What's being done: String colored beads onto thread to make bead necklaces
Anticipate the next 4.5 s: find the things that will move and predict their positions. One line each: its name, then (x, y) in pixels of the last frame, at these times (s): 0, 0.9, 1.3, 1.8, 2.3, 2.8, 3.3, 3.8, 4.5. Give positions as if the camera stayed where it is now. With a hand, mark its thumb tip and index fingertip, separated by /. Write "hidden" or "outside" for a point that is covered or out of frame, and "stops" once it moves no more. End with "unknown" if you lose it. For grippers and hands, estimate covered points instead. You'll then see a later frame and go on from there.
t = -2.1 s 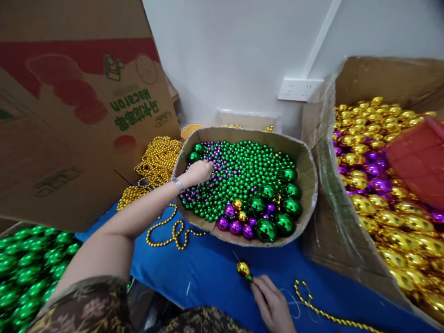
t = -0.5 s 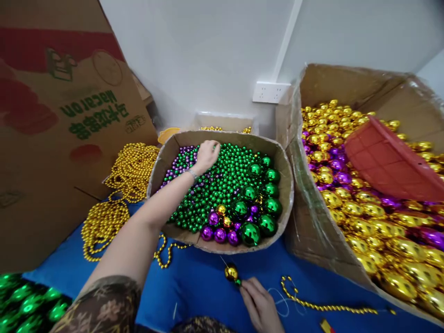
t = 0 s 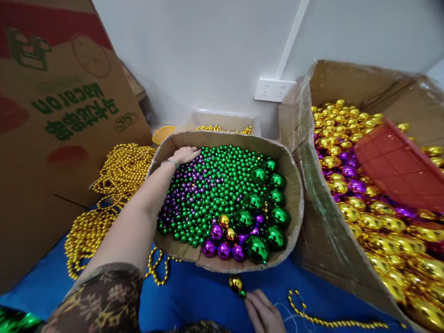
left hand: (200, 150)/(199, 151) (189, 156)/(185, 153) (195, 166)/(192, 165) (190, 194)/(187, 194) (218, 166)/(217, 159) (201, 187)/(206, 183) (217, 178)/(219, 167) (247, 170)/(254, 164) (231, 159)/(227, 153)
right hand: (248, 300)/(240, 294) (248, 305)/(240, 296) (248, 302)/(240, 292) (249, 307)/(240, 300) (249, 303)/(240, 297) (249, 305)/(240, 298) (250, 306)/(240, 301) (250, 304)/(240, 297) (250, 305)/(241, 303)

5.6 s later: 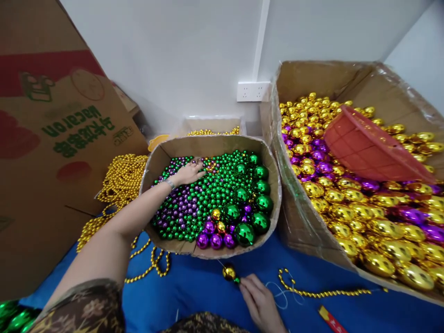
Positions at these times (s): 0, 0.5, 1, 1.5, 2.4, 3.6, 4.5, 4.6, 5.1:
long beading needle with thread: (222, 265) (221, 265) (221, 264) (218, 263) (217, 266) (231, 258) (227, 263) (224, 264) (220, 268)
medium gold bead: (229, 273) (228, 272) (228, 272) (226, 272) (226, 275) (238, 270) (235, 279) (233, 280) (229, 284)
large green bead: hidden hidden hidden hidden hidden (210, 202) (203, 214) stops
left hand: (205, 174)/(203, 170) (223, 159)/(223, 155) (246, 166)/(254, 162) (260, 201)/(267, 191) (251, 246)/(269, 236) (215, 202)/(213, 188) (183, 220)/(186, 212) (183, 220)/(186, 209) (188, 234)/(191, 225)
right hand: (244, 285)/(235, 283) (243, 285)/(236, 285) (243, 285)/(237, 286) (243, 284)/(236, 285) (242, 288)/(234, 284) (252, 297)/(245, 289) (247, 299)/(241, 296) (246, 300)/(240, 297) (243, 310)/(236, 302)

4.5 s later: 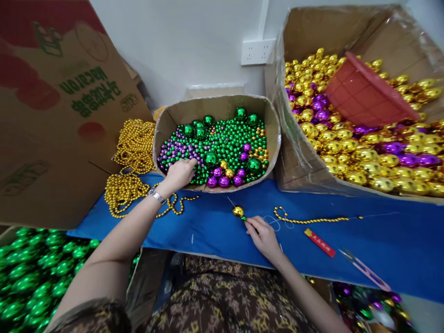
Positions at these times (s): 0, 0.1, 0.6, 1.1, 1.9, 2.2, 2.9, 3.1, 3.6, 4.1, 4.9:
long beading needle with thread: (231, 202) (229, 202) (226, 200) (223, 198) (233, 208) (243, 205) (239, 194) (239, 198) (239, 203) (241, 209) (241, 212)
medium gold bead: (238, 212) (237, 212) (233, 210) (231, 208) (239, 215) (243, 218) (252, 227) (253, 227) (254, 226) hidden hidden
small purple bead: hidden hidden (200, 164) (212, 186) (233, 210) (238, 216) (252, 234) (254, 235) (258, 235) (250, 232) (250, 235)
large green bead: (211, 159) (211, 159) (211, 159) (211, 159) (211, 159) (211, 159) (213, 168) (212, 180) (217, 190) (225, 198) (227, 201)
left hand: (192, 170)/(194, 164) (192, 169)/(194, 161) (199, 168)/(202, 164) (211, 182)/(214, 182) (232, 206)/(232, 205) (240, 203)/(242, 202) (217, 170)/(218, 157) (218, 188)/(218, 168) (222, 203)/(227, 178) (233, 210)/(232, 185) (231, 210)/(231, 188)
right hand: (247, 223)/(243, 223) (247, 223)/(242, 223) (244, 224)/(239, 221) (246, 225)/(239, 221) (253, 224)/(248, 218) (253, 217)/(246, 208) (252, 216)/(244, 210) (253, 216)/(245, 210) (255, 215)/(250, 212) (252, 218)/(245, 214) (251, 220)/(245, 216)

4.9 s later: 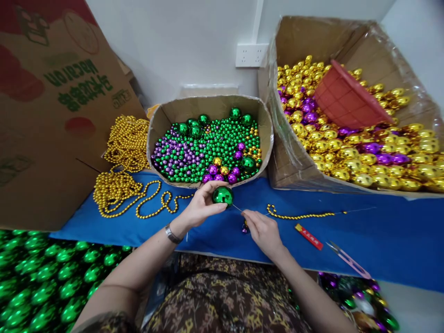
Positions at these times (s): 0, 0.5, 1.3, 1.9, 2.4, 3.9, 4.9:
long beading needle with thread: (236, 208) (236, 210) (237, 190) (239, 191) (241, 189) (239, 196) (236, 196)
small purple bead: (245, 230) (245, 230) (253, 230) stops
large green bead: (223, 197) (225, 201) (247, 203) (249, 201) (249, 198) (249, 207) (247, 208)
left hand: (227, 206)/(226, 184) (229, 211)/(229, 188) (244, 164)/(244, 158) (250, 133)/(250, 131) (258, 129)/(250, 134) (233, 154)/(235, 157) (261, 149)/(257, 153)
right hand: (246, 216)/(240, 213) (245, 217)/(238, 212) (259, 214)/(252, 213) (262, 210)/(255, 213) (263, 206)/(255, 210) (263, 217)/(256, 219) (260, 218)/(254, 222)

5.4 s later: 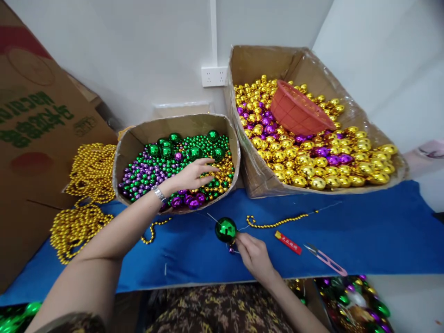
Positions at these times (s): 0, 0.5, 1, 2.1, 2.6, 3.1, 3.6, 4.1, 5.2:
long beading needle with thread: (214, 219) (216, 215) (215, 214) (216, 211) (216, 219) (210, 231) (215, 227) (226, 232) hidden
medium gold bead: (230, 241) (227, 252) (225, 257) (229, 259) (231, 254) (233, 251) (229, 228) stops
large green bead: (225, 229) (229, 227) (228, 227) (226, 222) (223, 228) (217, 240) (227, 234) hidden (246, 236)
small gold bead: hidden hidden hidden (205, 209) (211, 223) (208, 233) (216, 231) hidden (241, 258)
left hand: (212, 177)/(218, 172) (213, 173)/(215, 172) (207, 176)/(216, 176) (206, 202)/(208, 200) (212, 216)/(213, 215) (208, 227)/(210, 228) (212, 225)/(214, 226) (218, 237)/(223, 235) (210, 228)/(214, 210)
right hand: (238, 239)/(231, 241) (241, 240)/(233, 239) (239, 240)/(231, 235) (237, 237)/(232, 235) (236, 237)/(230, 227) (229, 247)/(224, 231) (239, 241)/(232, 226) (227, 241)/(219, 233) (298, 241)/(286, 225)

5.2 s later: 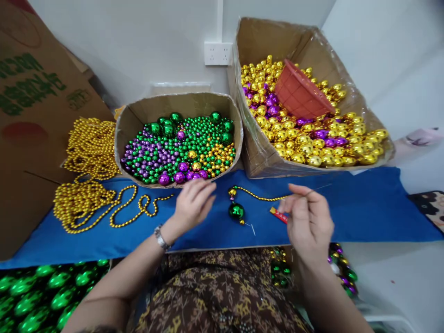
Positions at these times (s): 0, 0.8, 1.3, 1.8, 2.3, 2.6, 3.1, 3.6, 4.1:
long beading needle with thread: hidden (220, 196) (223, 202) (225, 202) (225, 183) (229, 182) (226, 185) (225, 181) (223, 180)
medium purple bead: hidden (198, 179) (205, 190) (208, 190) (236, 196) stops
small green bead: hidden hidden hidden hidden hidden hidden (215, 171) (231, 187) (229, 187)
medium gold bead: (196, 166) (196, 166) (196, 166) (196, 166) (196, 166) (196, 166) (196, 166) (199, 162) (202, 157)
left hand: (213, 198)/(218, 182) (196, 175)/(201, 169) (210, 191)/(208, 178) (216, 195)/(211, 183) (221, 166)/(225, 162) (224, 163)/(225, 162) (214, 169)/(217, 167) (208, 160)/(208, 152) (202, 152)/(208, 149)
right hand: (297, 199)/(287, 187) (239, 215)/(231, 211) (238, 213)/(231, 209) (237, 212)/(230, 208) (244, 207)/(237, 204) stops

